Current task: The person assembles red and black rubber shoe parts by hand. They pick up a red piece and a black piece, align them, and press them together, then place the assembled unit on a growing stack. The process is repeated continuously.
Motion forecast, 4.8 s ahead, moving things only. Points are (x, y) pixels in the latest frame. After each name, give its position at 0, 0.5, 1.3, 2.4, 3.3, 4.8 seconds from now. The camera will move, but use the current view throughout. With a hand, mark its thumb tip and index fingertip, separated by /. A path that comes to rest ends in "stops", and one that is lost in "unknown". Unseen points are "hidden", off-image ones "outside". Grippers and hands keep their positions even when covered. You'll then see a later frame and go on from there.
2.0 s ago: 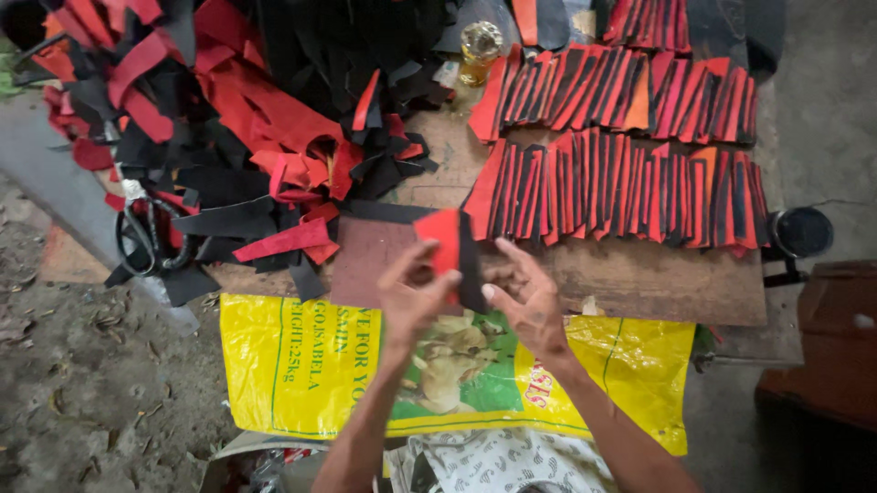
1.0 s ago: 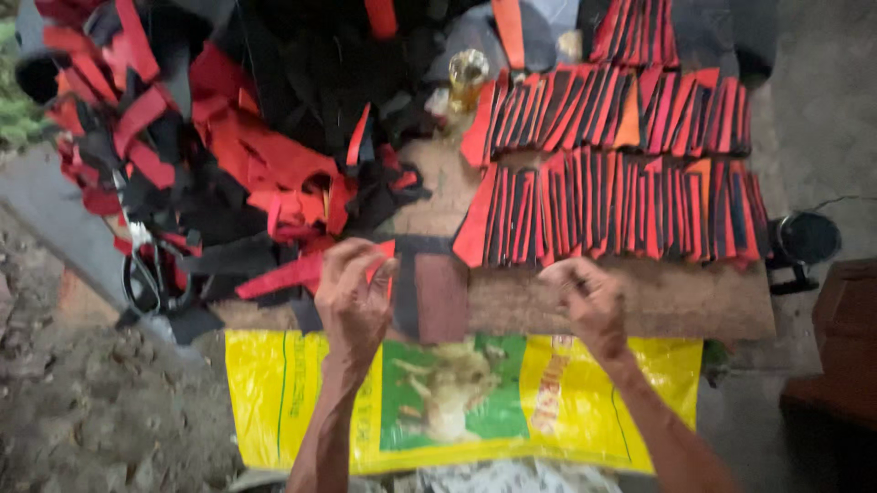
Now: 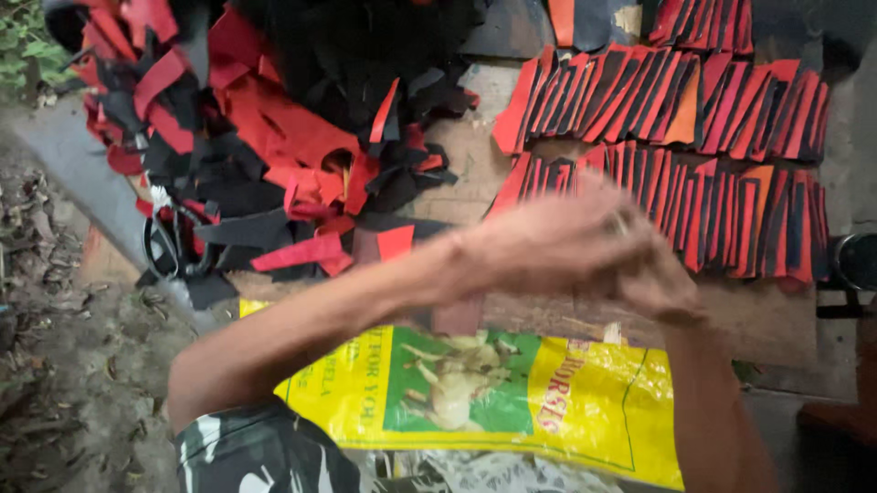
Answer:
glass glue jar: (560, 243) (614, 361) (701, 332) (645, 310) stops
crusty yellow jar lid: (558, 212) (608, 334) (539, 312) (526, 306) stops
left hand: (596, 267)/(617, 234) (620, 389)/(636, 345) (544, 339)/(556, 308) (362, 272)/(362, 258) (411, 275)/(401, 246) (430, 300)/(404, 278)
right hand: (583, 281)/(596, 182) (593, 378)/(634, 304) (666, 335)/(717, 293) (628, 337)/(639, 308) (655, 339)/(632, 305) (611, 373)/(611, 357)

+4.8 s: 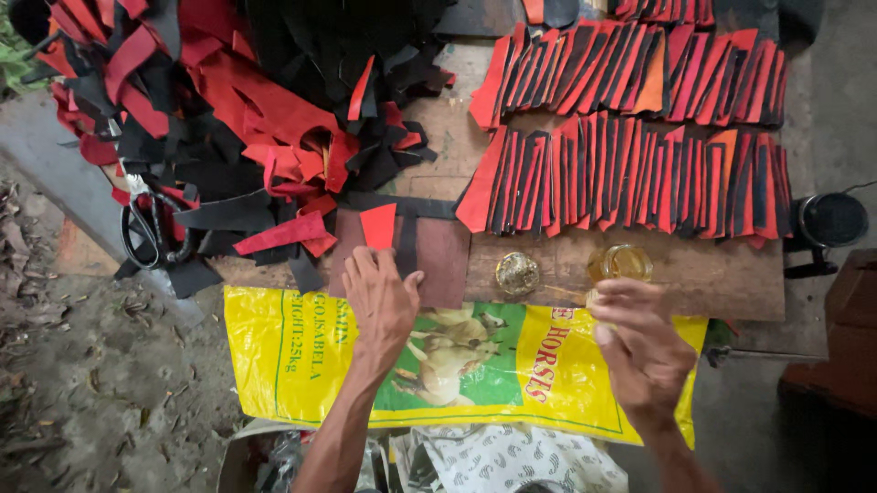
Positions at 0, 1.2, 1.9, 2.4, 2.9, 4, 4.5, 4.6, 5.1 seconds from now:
narrow black tapered piece: (407, 244) (531, 287) (536, 292) (523, 273) (533, 281) (509, 245) (506, 241) (509, 242) (493, 233)
left hand: (419, 278)/(391, 257) (525, 311)/(520, 262) (530, 312)/(530, 255) (522, 295)/(518, 237) (530, 304)/(528, 247) (520, 282)/(498, 216) (524, 285)/(493, 208) (525, 286)/(495, 211) (513, 271)/(474, 203)
right hand: (598, 331)/(597, 314) (555, 284)/(558, 260) (561, 281)/(560, 256) (566, 294)/(548, 279) (568, 269)/(561, 247) (544, 304)/(535, 279) (533, 316)/(537, 273) (526, 314)/(535, 267) (526, 309)/(538, 288)

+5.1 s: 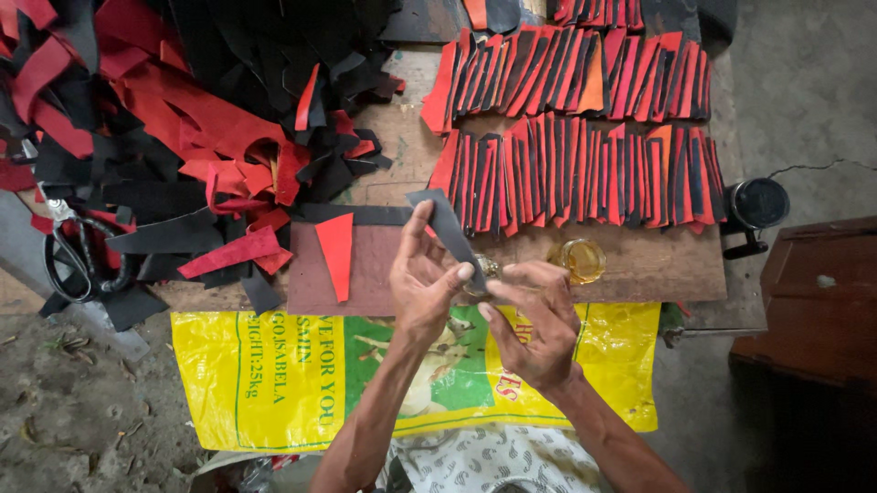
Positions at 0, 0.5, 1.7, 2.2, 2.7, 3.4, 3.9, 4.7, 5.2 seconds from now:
small red tapered piece: (336, 251) (336, 251) (336, 251) (336, 251) (341, 247) (354, 248) stops
narrow black tapered piece: (449, 233) (447, 231) (446, 277) (417, 270) (395, 265) stops
glass glue jar: (578, 260) (578, 260) (578, 260) (578, 260) (578, 260) (578, 260) (578, 260) (586, 269) (569, 321)
crusty yellow jar lid: (482, 271) (482, 271) (482, 271) (482, 271) (482, 271) (473, 276) (479, 302) (614, 263) (614, 316)
left hand: (471, 268)/(429, 204) (467, 270)/(427, 204) (431, 301)/(450, 236) (424, 325)/(436, 315) (345, 265)/(314, 228) (352, 266)/(340, 242) (359, 268)/(345, 239) (597, 292)/(584, 237) (576, 357)/(588, 318)
right hand: (485, 304)/(495, 281) (486, 318)/(496, 292) (493, 257)/(478, 221) (480, 316)/(457, 263) (410, 290)/(427, 251) (471, 291)/(483, 259) (481, 325)/(494, 292) (604, 288)/(624, 253) (616, 345)/(617, 296)

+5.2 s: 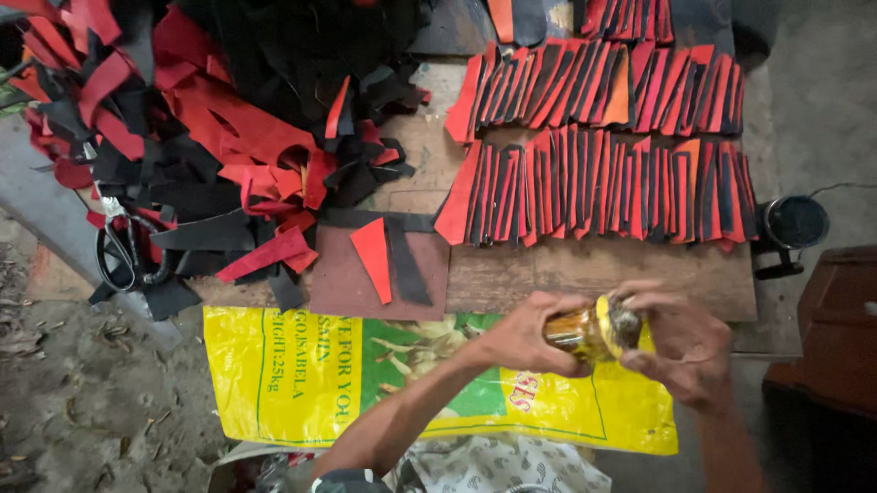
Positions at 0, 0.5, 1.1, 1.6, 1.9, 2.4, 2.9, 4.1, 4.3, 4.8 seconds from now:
glass glue jar: (575, 330) (548, 306) (527, 321) (516, 317) (522, 327) (522, 319) (500, 301) (413, 125) stops
crusty yellow jar lid: (618, 326) (561, 292) (538, 301) (526, 293) (534, 304) (532, 293) (509, 278) (412, 104) stops
large red pointed piece: (456, 204) (456, 204) (456, 204) (456, 204) (456, 204) (456, 204) (456, 204) (456, 204) (456, 204) (466, 184)
left hand: (582, 367)/(597, 328) (560, 329)/(543, 250) (543, 345)/(547, 278) (544, 334)/(527, 265) (539, 352)/(540, 277) (540, 328)/(524, 259) (527, 299)/(494, 246) (459, 242)/(459, 199) (463, 247)/(469, 204) (462, 242)/(470, 214)
right hand: (622, 356)/(625, 307) (557, 319)/(573, 276) (557, 333)/(562, 312) (575, 313)/(561, 297) (547, 341)/(543, 305) (543, 331)/(531, 295) (535, 300)/(536, 291) (543, 284)/(532, 268) (528, 256)/(530, 224) (511, 251)/(519, 207)

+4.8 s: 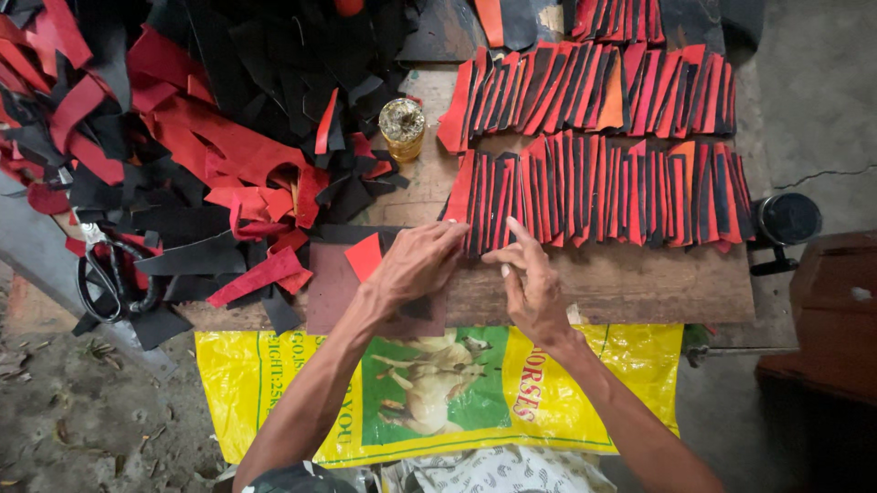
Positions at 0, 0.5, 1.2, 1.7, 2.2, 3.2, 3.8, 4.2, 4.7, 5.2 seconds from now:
large red pointed piece: (459, 196) (448, 193) (391, 198) hidden hidden hidden (417, 183) (421, 188) (399, 260) (488, 300)
wide black curved piece: hidden hidden (418, 178) (453, 235) hidden hidden (435, 192) (420, 193) (449, 270) (493, 277)
left hand: (457, 255)/(464, 227) (447, 250)/(459, 230) (399, 166)/(407, 147) (419, 235)/(439, 209) (471, 256)/(474, 236) (455, 248)/(471, 225) (432, 193)/(424, 177) (410, 194)/(405, 168) (439, 244)/(431, 213) (473, 245)/(483, 228)
right hand: (507, 264)/(514, 219) (507, 265)/(511, 220) (476, 256)/(474, 202) (451, 249)/(471, 192) (487, 254)/(480, 193) (494, 133)/(482, 91) (482, 232)/(479, 171) (467, 230)/(478, 163) (496, 226)/(494, 193) (499, 282)/(504, 247)

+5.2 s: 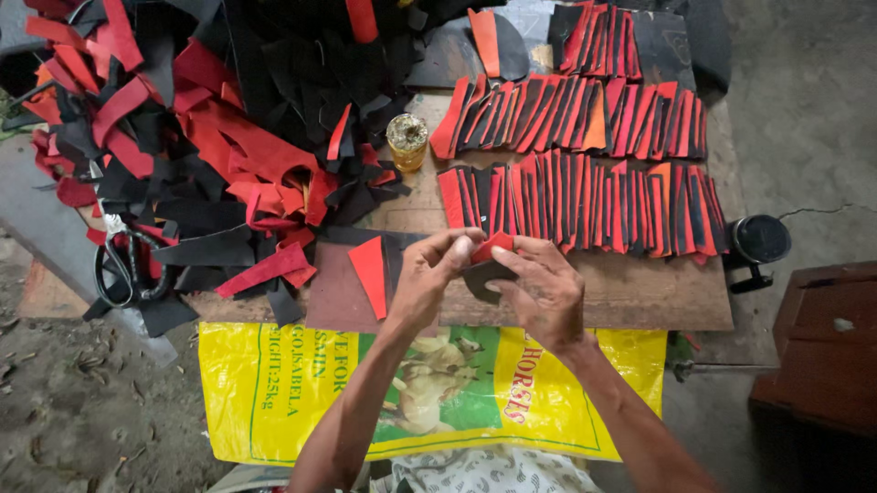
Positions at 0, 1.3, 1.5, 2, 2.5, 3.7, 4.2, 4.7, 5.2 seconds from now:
large red pointed piece: (492, 246) (476, 236) (465, 231) (471, 229) (474, 224) (481, 216) (478, 215) (474, 214) (461, 206)
wide black curved piece: (488, 279) (508, 276) (509, 280) (518, 251) (511, 243) (516, 236) (515, 233) (510, 228) (506, 221)
left hand: (470, 251)/(478, 237) (497, 260)/(490, 261) (478, 250)/(479, 237) (473, 270)/(466, 220) (473, 272)/(471, 214) (487, 270)/(480, 213) (483, 273)/(477, 207) (480, 274)/(468, 200) (474, 270)/(466, 213)
right hand: (493, 283)/(498, 249) (507, 307)/(509, 282) (507, 311)/(503, 258) (511, 274)/(522, 221) (503, 276)/(510, 221) (510, 276)/(517, 209) (506, 273)/(516, 200) (504, 273)/(509, 200) (495, 271)/(492, 209)

